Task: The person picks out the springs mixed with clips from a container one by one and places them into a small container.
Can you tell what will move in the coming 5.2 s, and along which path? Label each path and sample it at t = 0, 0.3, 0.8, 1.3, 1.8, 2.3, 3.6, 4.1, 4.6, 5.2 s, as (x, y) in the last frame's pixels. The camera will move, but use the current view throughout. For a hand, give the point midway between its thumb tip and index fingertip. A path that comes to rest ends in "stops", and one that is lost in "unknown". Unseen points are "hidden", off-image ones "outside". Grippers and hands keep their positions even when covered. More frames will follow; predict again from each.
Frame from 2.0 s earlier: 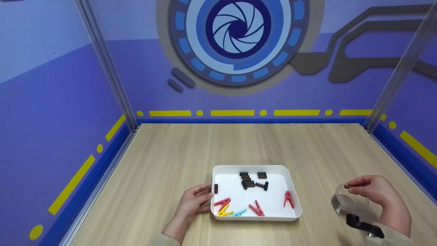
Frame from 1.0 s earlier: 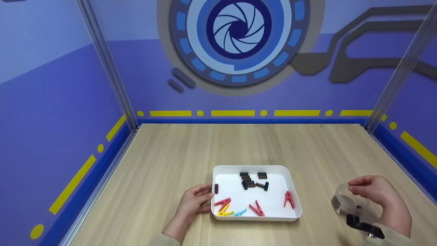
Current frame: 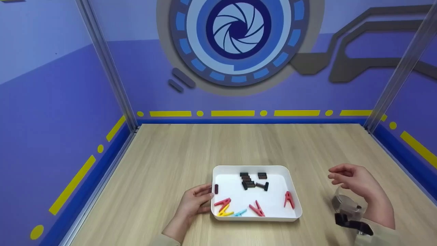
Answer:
black spring: (266, 186) (266, 186) (266, 186) (266, 186) (266, 186) (268, 188) (274, 183) (280, 178) (299, 172) (327, 173)
right hand: (331, 176) (319, 173) (298, 173) (277, 179) (269, 186) (271, 190) (275, 187) (281, 183) (299, 176) (326, 176)

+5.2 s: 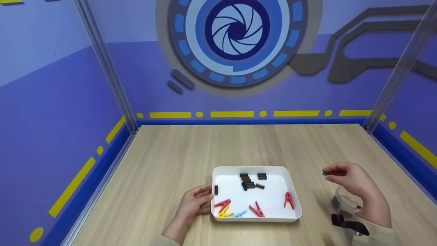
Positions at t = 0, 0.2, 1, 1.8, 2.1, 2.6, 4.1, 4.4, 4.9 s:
black spring: (326, 174) (333, 175) (352, 193) (352, 197) (353, 203) (345, 196) stops
right hand: (325, 177) (333, 179) (353, 195) (352, 197) (353, 196) (352, 196) (305, 177) (297, 177) (280, 176)

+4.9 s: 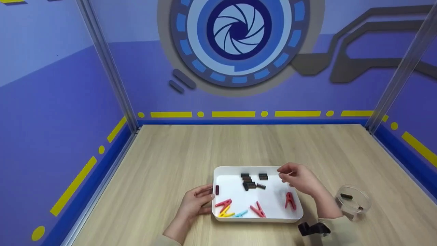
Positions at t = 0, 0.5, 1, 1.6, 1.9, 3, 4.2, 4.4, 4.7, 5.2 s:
dark brown spring: (261, 186) (261, 186) (261, 185) (261, 187) (261, 185) (269, 178) (340, 177) (347, 180) (354, 188) (354, 194)
right hand: (281, 176) (265, 178) (261, 187) (262, 193) (262, 190) (270, 183) (339, 181) (347, 184) (355, 192) (355, 198)

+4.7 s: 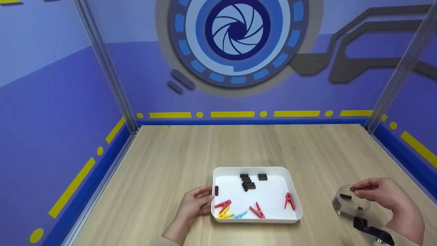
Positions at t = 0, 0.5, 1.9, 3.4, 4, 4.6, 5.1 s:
dark brown spring: (354, 189) (354, 195) (355, 206) stops
right hand: (354, 192) (354, 198) (350, 187) (282, 171) (241, 175) (224, 185) (219, 190)

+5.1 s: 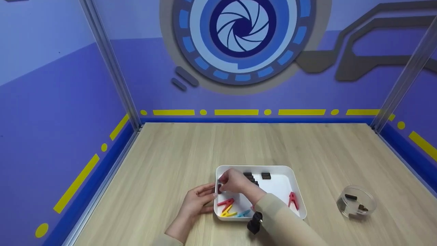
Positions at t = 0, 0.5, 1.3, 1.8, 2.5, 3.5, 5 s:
dark red spring: (219, 189) (220, 190) (223, 192) (232, 183) (256, 176) (320, 165) (358, 194)
right hand: (222, 189) (224, 192) (226, 196) (233, 187) (257, 179) (319, 167) (358, 195)

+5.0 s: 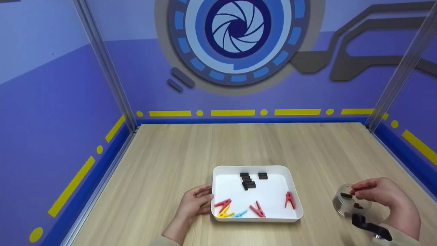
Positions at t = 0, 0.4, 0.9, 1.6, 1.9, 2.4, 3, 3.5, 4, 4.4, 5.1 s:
dark red spring: (354, 192) (348, 201) stops
right hand: (353, 193) (354, 193) (352, 189) (336, 180) (326, 178) (309, 175) (278, 177) (266, 181) (266, 185) stops

